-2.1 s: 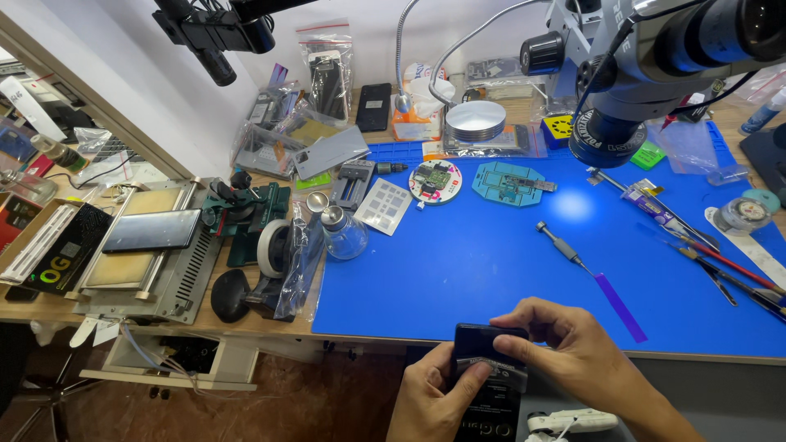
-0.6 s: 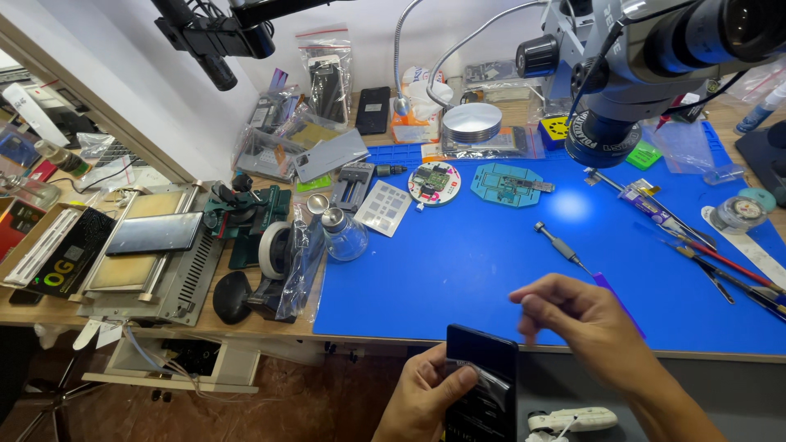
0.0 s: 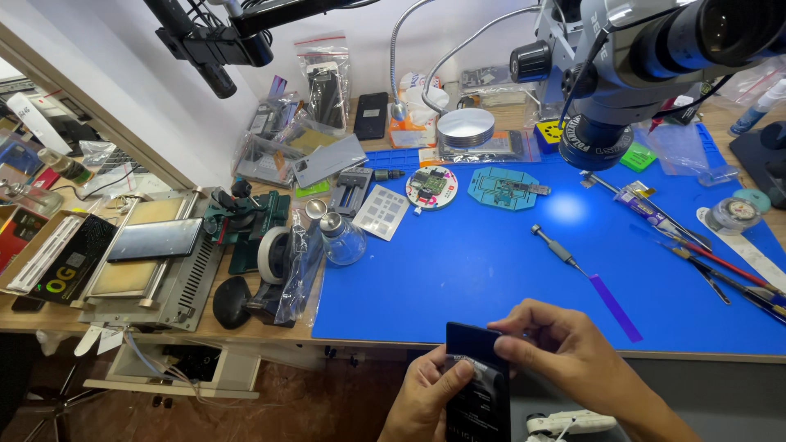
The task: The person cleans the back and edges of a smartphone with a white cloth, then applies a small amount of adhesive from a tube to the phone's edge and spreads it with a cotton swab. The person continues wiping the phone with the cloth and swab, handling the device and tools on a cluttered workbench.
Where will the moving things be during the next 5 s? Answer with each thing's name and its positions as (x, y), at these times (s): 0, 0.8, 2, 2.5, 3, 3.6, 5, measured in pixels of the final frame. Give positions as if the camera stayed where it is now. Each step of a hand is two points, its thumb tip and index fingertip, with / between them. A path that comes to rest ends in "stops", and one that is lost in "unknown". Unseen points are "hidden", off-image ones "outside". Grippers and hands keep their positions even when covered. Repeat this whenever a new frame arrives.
black smartphone with printed film: (478, 381) (476, 382) (494, 380) (482, 387) (494, 395) (507, 388) (472, 374)
left hand: (473, 360)/(489, 344) (473, 363)/(476, 343) (483, 381)/(487, 366) (485, 385)/(486, 371) (490, 391)/(492, 379) (499, 396)/(495, 375) (477, 368)/(470, 349)
right hand: (500, 347)/(497, 339) (507, 328)/(516, 345) (499, 401)/(514, 366) (521, 362)/(545, 390) (572, 294)/(585, 335) (575, 351)/(556, 358) (472, 352)/(483, 354)

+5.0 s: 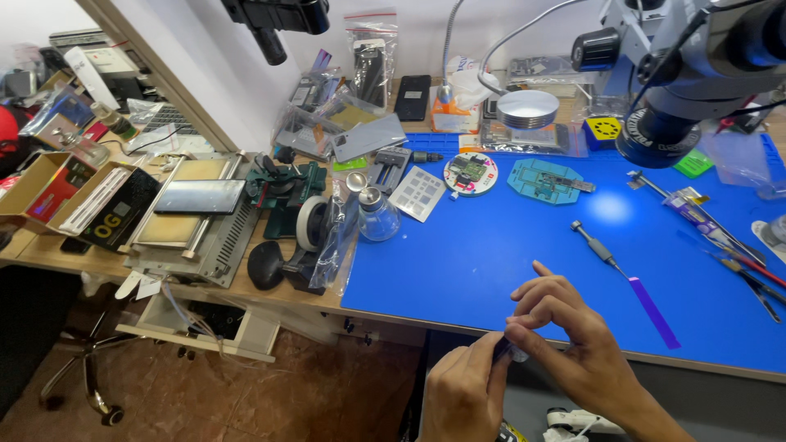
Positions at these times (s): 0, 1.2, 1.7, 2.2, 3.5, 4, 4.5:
black smartphone with printed film: (504, 356) (247, 374) (276, 364) (291, 348) (324, 365) (369, 366) (379, 371)
left hand: (507, 351)/(501, 332) (215, 361)/(221, 343) (250, 345)/(256, 326) (266, 325)/(278, 308) (321, 335)/(337, 324) (366, 345)/(380, 332) (379, 351)/(391, 336)
right hand: (507, 334)/(518, 336) (321, 276)/(328, 257) (316, 250)/(321, 258) (311, 265)/(318, 268) (381, 336)/(378, 309) (413, 340)/(397, 277) (417, 337)/(437, 351)

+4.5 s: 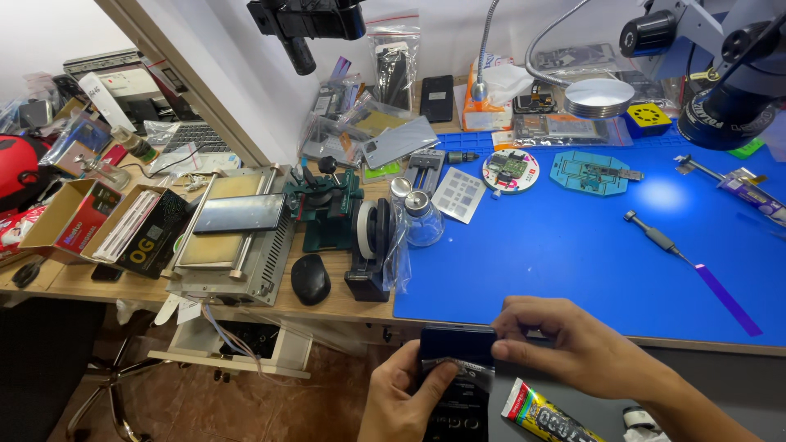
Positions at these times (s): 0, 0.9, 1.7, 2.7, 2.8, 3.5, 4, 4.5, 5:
black smartphone with printed film: (457, 383) (404, 389) (365, 343) (480, 368) (499, 365) (547, 357) (553, 359) (559, 356) (560, 359)
left hand: (455, 363)/(461, 346) (392, 378)/(391, 351) (340, 318)/(358, 301) (478, 371)/(465, 372) (496, 371)/(480, 369) (538, 369)/(522, 364) (545, 364)/(538, 364) (549, 352)/(546, 360) (557, 370)/(558, 346)
right hand: (495, 345)/(516, 358) (431, 309)/(419, 303) (356, 280)/(358, 297) (494, 347)/(490, 351) (508, 351)/(505, 355) (550, 346)/(550, 350) (557, 339)/(574, 349) (565, 340)/(547, 316) (566, 356)/(571, 349)

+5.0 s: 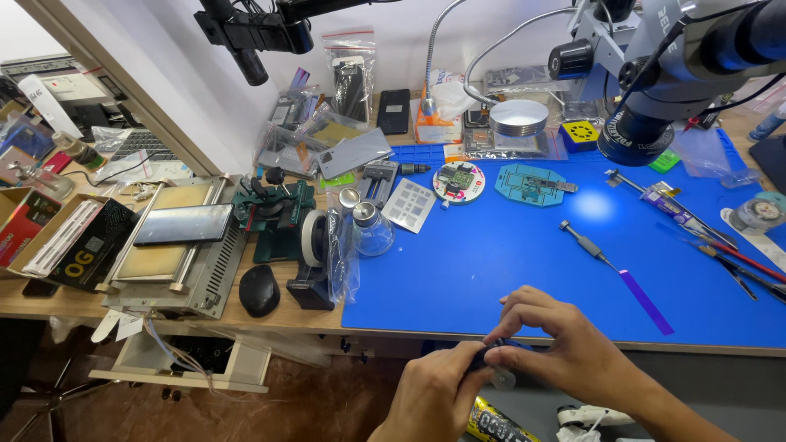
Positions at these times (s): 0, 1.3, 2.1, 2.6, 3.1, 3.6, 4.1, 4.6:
black smartphone with printed film: (489, 361) (512, 314) (512, 325) (475, 293) (516, 299) (516, 336) (508, 337) (501, 337)
left hand: (488, 371)/(489, 348) (517, 290)/(523, 278) (517, 301)/(521, 287) (449, 269)/(454, 261) (417, 304)/(473, 285) (519, 318)/(522, 299) (509, 316)/(508, 291) (488, 305)/(489, 286)
right hand: (491, 358)/(497, 351) (534, 269)/(536, 281) (523, 287)/(519, 289) (510, 327)/(499, 307) (548, 275)/(540, 275) (535, 294)/(526, 275) (534, 313)/(527, 306) (553, 300)/(545, 291)

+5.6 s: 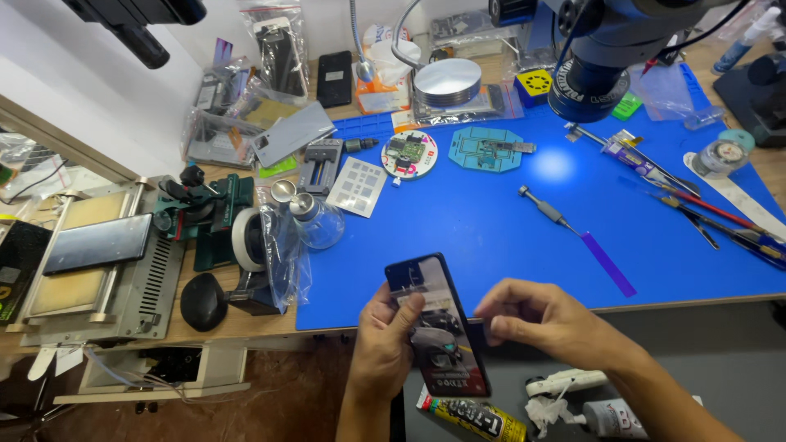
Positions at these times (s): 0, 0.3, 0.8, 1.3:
black smartphone with printed film: (437, 325) (428, 324) (447, 351) (449, 353)
small white cloth: (547, 413) (546, 413) (540, 419) (546, 293)
white handheld tool: (567, 382) (570, 370) (572, 360) (567, 376)
left hand: (419, 297)/(425, 278) (416, 297)/(416, 273) (440, 320)/(444, 295) (447, 319)/(452, 291)
right hand: (494, 329)/(479, 322) (547, 416)/(538, 401) (544, 423)/(534, 406) (555, 293)/(529, 280)

